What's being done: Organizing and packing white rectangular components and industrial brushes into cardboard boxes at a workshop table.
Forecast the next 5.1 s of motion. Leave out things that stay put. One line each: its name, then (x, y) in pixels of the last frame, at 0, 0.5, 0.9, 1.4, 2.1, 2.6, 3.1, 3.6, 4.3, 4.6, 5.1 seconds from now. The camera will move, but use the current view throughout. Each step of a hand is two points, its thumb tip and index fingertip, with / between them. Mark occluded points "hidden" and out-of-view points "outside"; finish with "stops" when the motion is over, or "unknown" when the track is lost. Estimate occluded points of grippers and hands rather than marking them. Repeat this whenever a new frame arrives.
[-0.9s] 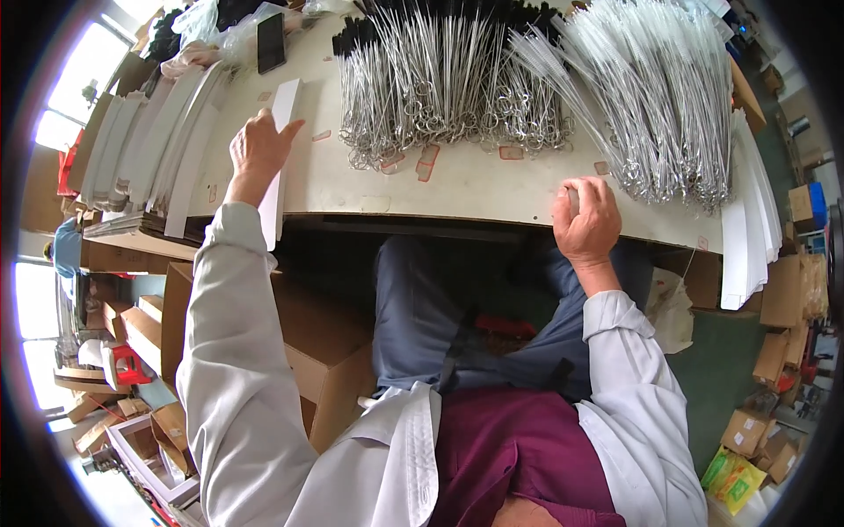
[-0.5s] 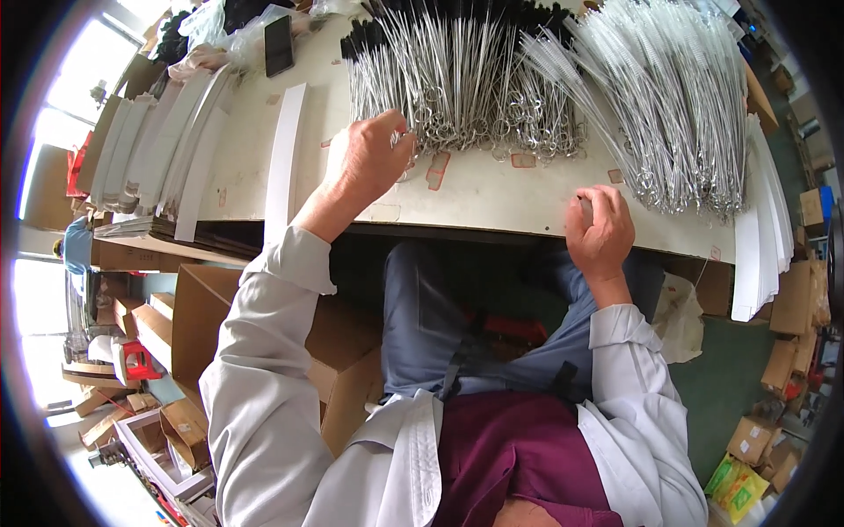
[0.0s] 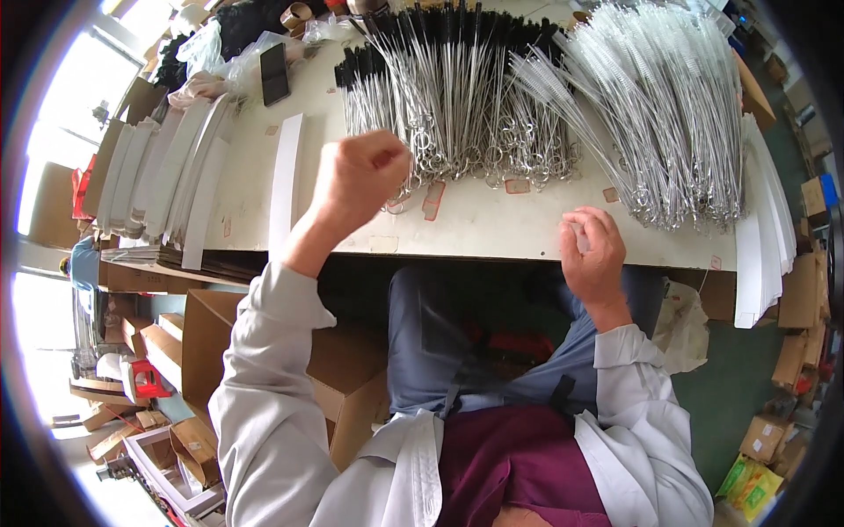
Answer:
bunch of black-bristled wire brushes: (385, 99) (381, 52) (280, 46) (571, 145) (700, 219) (684, 215) (663, 212) (645, 204) (576, 119) (593, 120) (471, 230)
small bunch of white-bristled wire brushes: hidden hidden hidden hidden (569, 121) (556, 142) (548, 148) (546, 157) (537, 150) (499, 150) (525, 285)
loose bunch of white-bristled wire brushes: (574, 119) (574, 119) (574, 119) (574, 119) (576, 120) (567, 146) (575, 154) stops
left hand: (403, 151)/(399, 157) (364, 104)/(368, 109) (196, 119)/(214, 119) (515, 302)/(517, 301) (609, 151)/(597, 164) (575, 165)/(564, 179) (574, 211)/(552, 221) (555, 211)/(556, 213) (529, 198)/(534, 202) (452, 240)/(470, 233) (452, 296)/(460, 304)
right hand: (567, 225)/(571, 217) (398, 137)/(397, 103) (395, 136)/(401, 102) (558, 146)/(505, 152) (674, 259)/(655, 257) (663, 259)/(643, 261) (646, 256)/(624, 255) (633, 253)/(614, 256) (567, 161)/(552, 170) (585, 160)/(567, 169) (533, 271)/(539, 283)

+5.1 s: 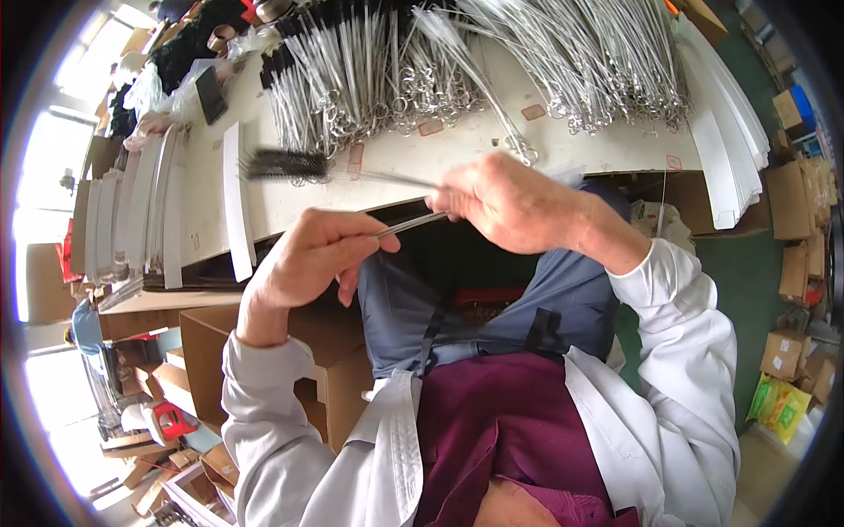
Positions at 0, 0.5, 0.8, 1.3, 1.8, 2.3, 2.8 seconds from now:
bunch of black-bristled wire brushes: (372, 174) (448, 182) (446, 197) (441, 230) (433, 222) (441, 212) (427, 219)
small bunch of white-bristled wire brushes: (442, 215) (472, 236) (465, 249) (464, 256) (462, 245) (473, 236) (458, 239)
left hand: (372, 241)/(386, 249) (377, 233)/(379, 209) (399, 224)/(385, 200) (368, 202)/(377, 202) (357, 202)/(356, 200) (338, 223)/(315, 213) (240, 219)/(233, 225)
right hand: (441, 198)/(457, 210) (480, 233)/(478, 253) (477, 242)/(474, 264) (480, 268)/(481, 279) (489, 267)/(476, 244) (492, 254)/(484, 236) (481, 260)/(465, 254)

